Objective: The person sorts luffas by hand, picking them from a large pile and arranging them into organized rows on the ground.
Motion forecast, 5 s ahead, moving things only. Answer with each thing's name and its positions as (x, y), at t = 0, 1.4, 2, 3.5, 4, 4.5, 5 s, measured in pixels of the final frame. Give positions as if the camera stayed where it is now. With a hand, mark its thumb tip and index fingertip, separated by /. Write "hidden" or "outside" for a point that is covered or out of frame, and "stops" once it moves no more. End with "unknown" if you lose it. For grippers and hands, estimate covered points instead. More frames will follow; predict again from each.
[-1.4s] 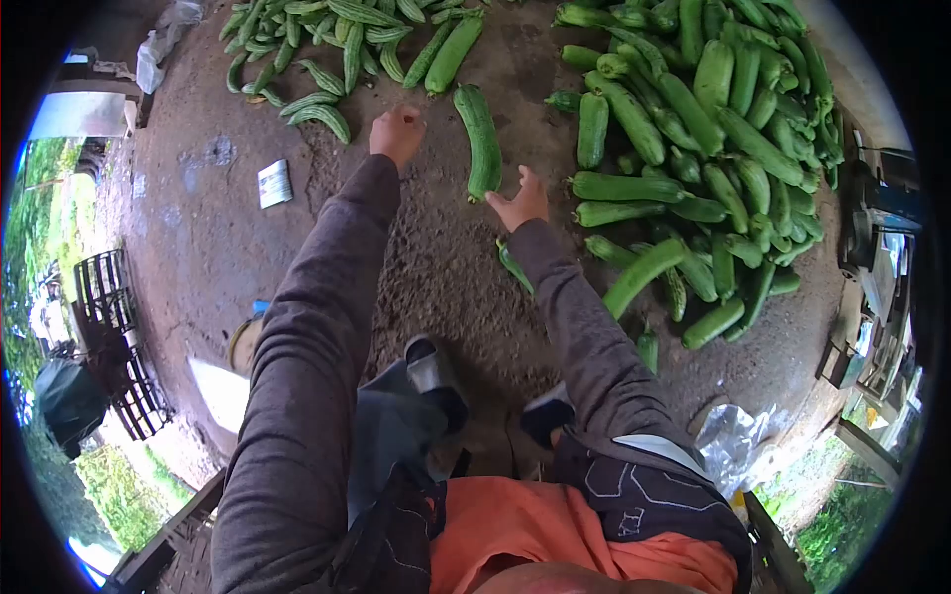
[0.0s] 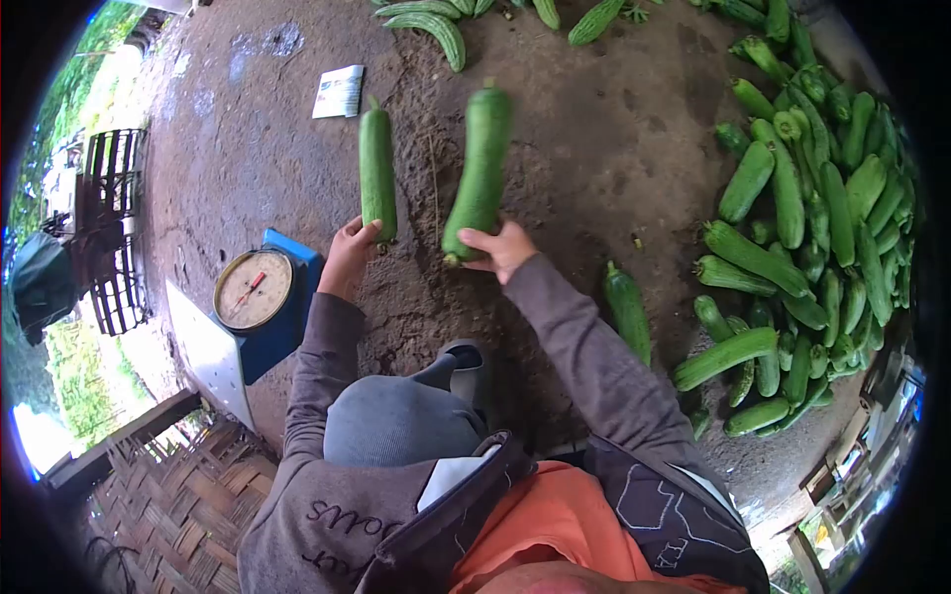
slender green luffa: (377, 174) (362, 172) (365, 170) (377, 157) stops
dark green curved luffa: (481, 171) (405, 176) stops
long thick green luffa: (627, 312) (614, 321) (457, 187) (642, 285) (672, 291) (693, 299) (730, 299)
left hand: (377, 220)/(381, 214) (363, 212)/(349, 200) (366, 211)/(351, 199) (428, 199)/(386, 171) (406, 187)/(369, 176) (398, 178)/(382, 179) (405, 184)/(388, 181)
right hand: (460, 232)/(467, 216) (610, 334)/(636, 310) (447, 184)/(486, 170) (648, 289)/(666, 275) (673, 295)/(693, 280) (692, 304)/(708, 285) (744, 301)/(748, 276)

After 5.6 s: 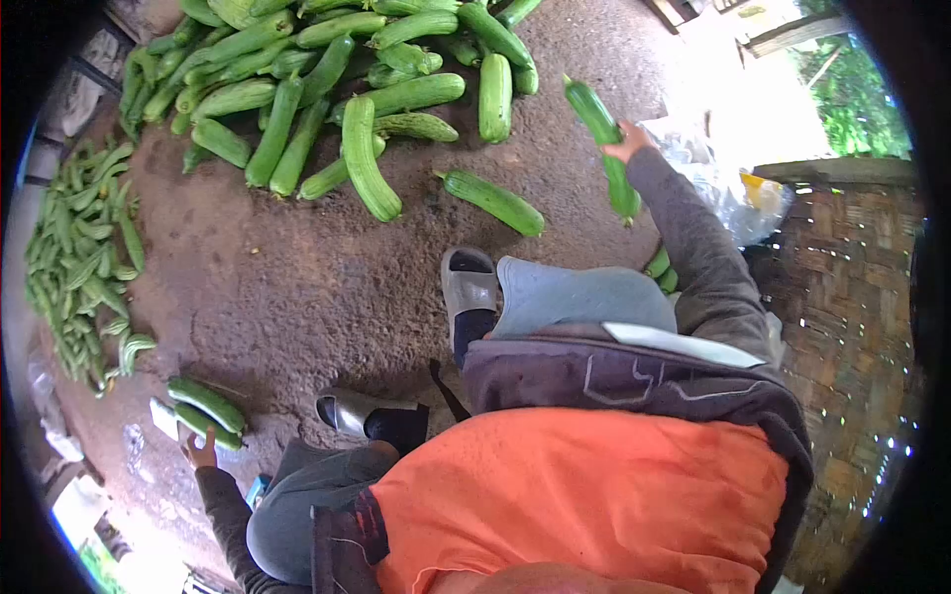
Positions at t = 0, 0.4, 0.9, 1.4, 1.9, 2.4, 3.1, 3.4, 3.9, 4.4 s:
long thick green luffa: (606, 146) (592, 163) (597, 171) stops
straight green luffa: (493, 202) (493, 202) (487, 196) (540, 154) (220, 347) (211, 390) stops
pale green curved luffa: (361, 159) (361, 159) (361, 159) (361, 159) (361, 159) (361, 159) (327, 184) (232, 337) (213, 370) (214, 368)
left hand: (209, 430)/(193, 433) (195, 469)/(170, 446) (291, 463)/(262, 419) (343, 520)/(300, 484) (371, 571)/(322, 535) (305, 555)/(269, 509) (354, 580)/(309, 532) (325, 574)/(288, 533) (292, 557)/(266, 512) (298, 569)/(260, 525)
right hand: (603, 147)/(616, 119) (593, 185)/(607, 171) (495, 222)/(506, 187) (561, 163)/(524, 160) (222, 366)/(226, 339) (213, 388)/(209, 366) (334, 216)/(352, 188) (245, 327)/(223, 323) (195, 366)/(191, 376) (333, 215)/(320, 196)

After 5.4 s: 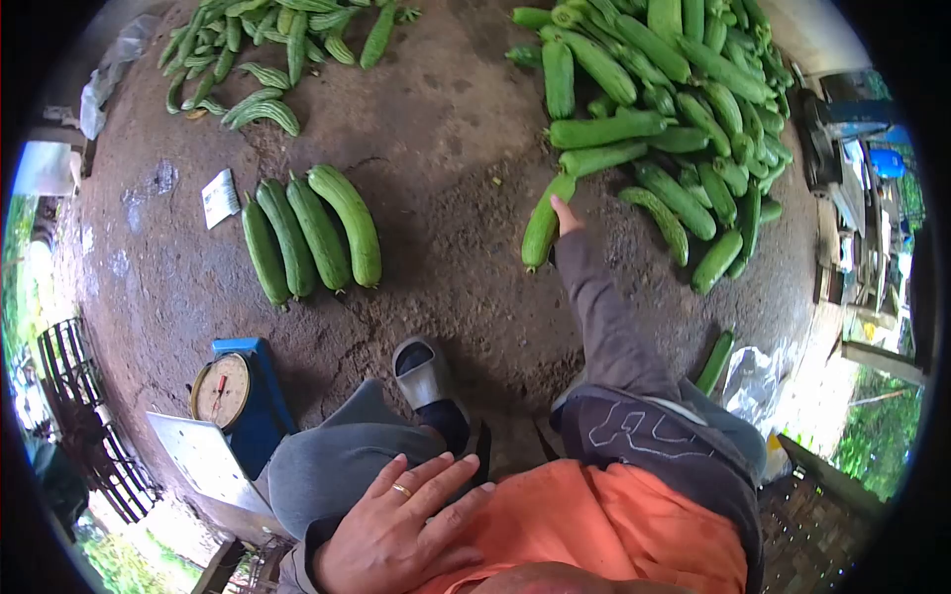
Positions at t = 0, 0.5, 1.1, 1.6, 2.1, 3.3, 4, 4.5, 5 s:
small light green luffa: (545, 220) (512, 265) (480, 317) stops
long green luffa with stem: (606, 129) (606, 129) (606, 129) (602, 132) (441, 163) (382, 204) stops
ridged green luffa: (602, 156) (602, 156) (602, 156) (602, 156) (602, 156) (606, 149) (530, 254) (536, 276) (274, 305)
left hand: (470, 551)/(487, 490) (461, 571)/(481, 505) (461, 590)/(478, 533) (487, 560)/(493, 489) (467, 564)/(484, 504) (469, 557)/(486, 495) (447, 583)/(479, 544) outside/(386, 555) (295, 319)/(292, 302)
right hand: (553, 197)/(546, 199) (498, 274)/(509, 258) (479, 320)/(499, 295) (611, 129)/(603, 113) (438, 158)/(425, 163) (601, 164)/(609, 129) (572, 267)/(570, 261) (578, 312)/(567, 305) (347, 354)/(344, 324)

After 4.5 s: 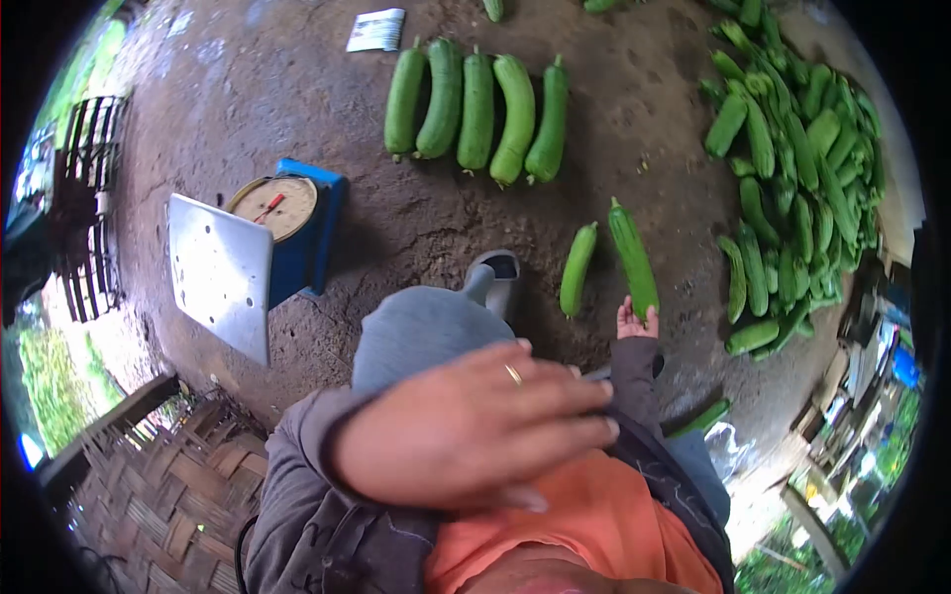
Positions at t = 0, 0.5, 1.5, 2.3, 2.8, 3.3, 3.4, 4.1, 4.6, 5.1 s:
ridged green luffa: (633, 260) (437, 140) (366, 100) (359, 93) (375, 82) (386, 94) stops
short plump green luffa: (725, 125) (725, 125) (725, 125) (725, 125) (725, 125) (671, 194) (639, 265) (599, 286) stops
long dark green luffa: (752, 269) (752, 269) (752, 269) (752, 269) (752, 269) (752, 269) (752, 269) (755, 271) (757, 277) (734, 353)
left hand: (547, 514)/(610, 428) (462, 163)/(455, 149) (409, 105)/(379, 98) (358, 115)/(352, 95) (371, 109)/(366, 92) (459, 199)/(465, 180) (476, 234)/(486, 218) (495, 249)/(511, 234) (484, 238)/(500, 222) (518, 152)/(516, 116)
right hand: (653, 308)/(645, 298) (483, 226)/(484, 199) (577, 246)/(580, 227) (581, 242)/(584, 224) (720, 141)/(737, 146) (686, 209)/(683, 189) (656, 260)/(648, 251) (739, 236)/(758, 233) (742, 260)/(763, 244) (847, 484)/(854, 467)

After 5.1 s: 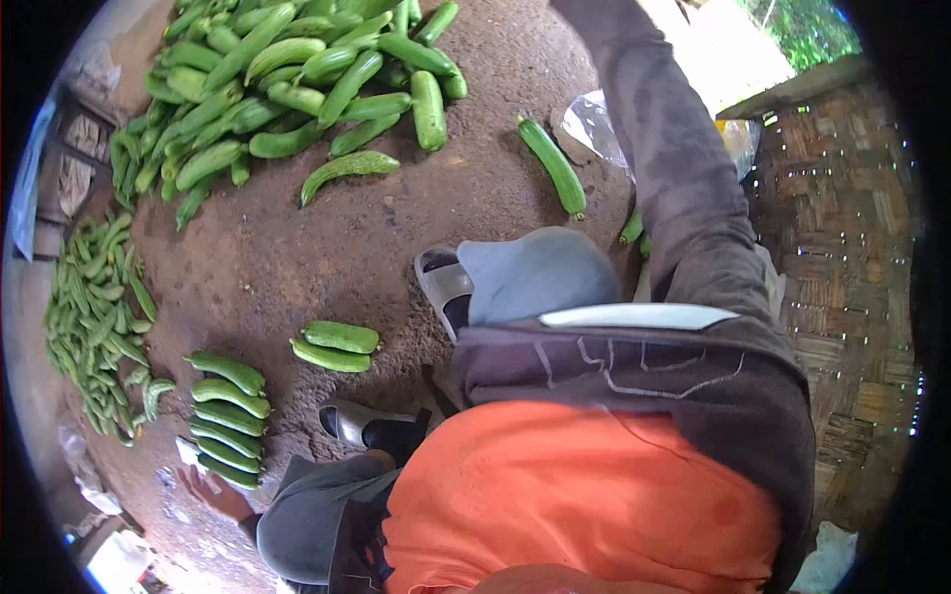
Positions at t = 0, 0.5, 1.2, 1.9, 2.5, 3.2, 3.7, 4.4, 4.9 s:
long dark green luffa: (427, 145) (530, 157) (518, 142) stops
stout green luffa: (428, 110) (428, 110) (426, 109) (292, 222) (253, 370) (308, 388) (172, 433) (238, 499) (218, 476)
left hand: (205, 469)/(192, 465) (195, 421)/(180, 387) (292, 226)/(293, 207) (286, 260)/(253, 271) (251, 363)/(241, 370) (304, 385)/(286, 400) (159, 432)/(164, 427) (230, 495)/(233, 495) (208, 456)/(190, 454)
right hand: outside (511, 156)/(533, 137) (437, 127)/(413, 121) (287, 214)/(284, 196) (310, 258)/(283, 246) (350, 283)/(332, 277) (370, 249)/(351, 242) (383, 156)/(376, 138) (381, 162)/(379, 156)

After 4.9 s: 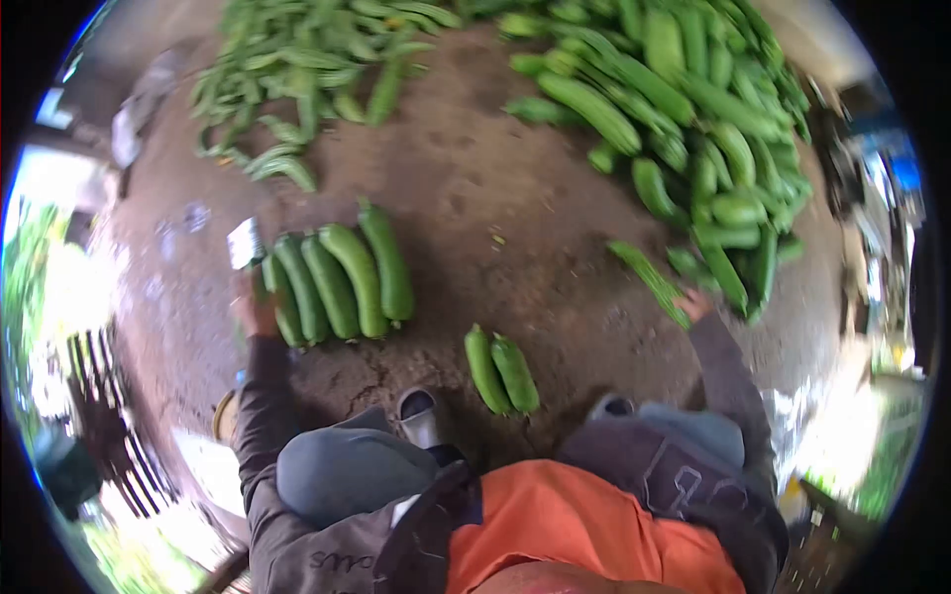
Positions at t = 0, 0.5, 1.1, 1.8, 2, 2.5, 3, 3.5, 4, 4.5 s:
stout green luffa: (250, 297) (247, 324) stops
bumpy curved bitter gourd: (651, 281) (370, 33) hidden hidden hidden hidden hidden hidden hidden hidden
large smooth green luffa: hidden hidden (687, 159) (737, 172) (709, 194) (755, 415) (737, 410) hidden hidden hidden
glossy green luffa: (704, 189) (704, 189) (704, 189) (704, 189) (704, 189) (704, 189) (704, 189) (726, 235) (755, 262) (545, 303)
left hand: (271, 292)/(257, 269) (329, 286)/(313, 261) (372, 238)/(390, 209) (651, 224)/(650, 177) (673, 254)/(659, 203) (617, 340)/(635, 305) (577, 302)/(589, 270) (612, 298)/(624, 266) (639, 282)/(634, 271) (572, 284)/(568, 276)
right hand: (675, 299)/(676, 289) (392, 28)/(384, 48) (682, 170)/(691, 143) (787, 180)/(781, 164) (758, 185)/(744, 175) (730, 436)/(750, 434) (727, 431)/(732, 419) (728, 249)/(725, 224) (750, 273)/(761, 256) (702, 280)/(711, 254)

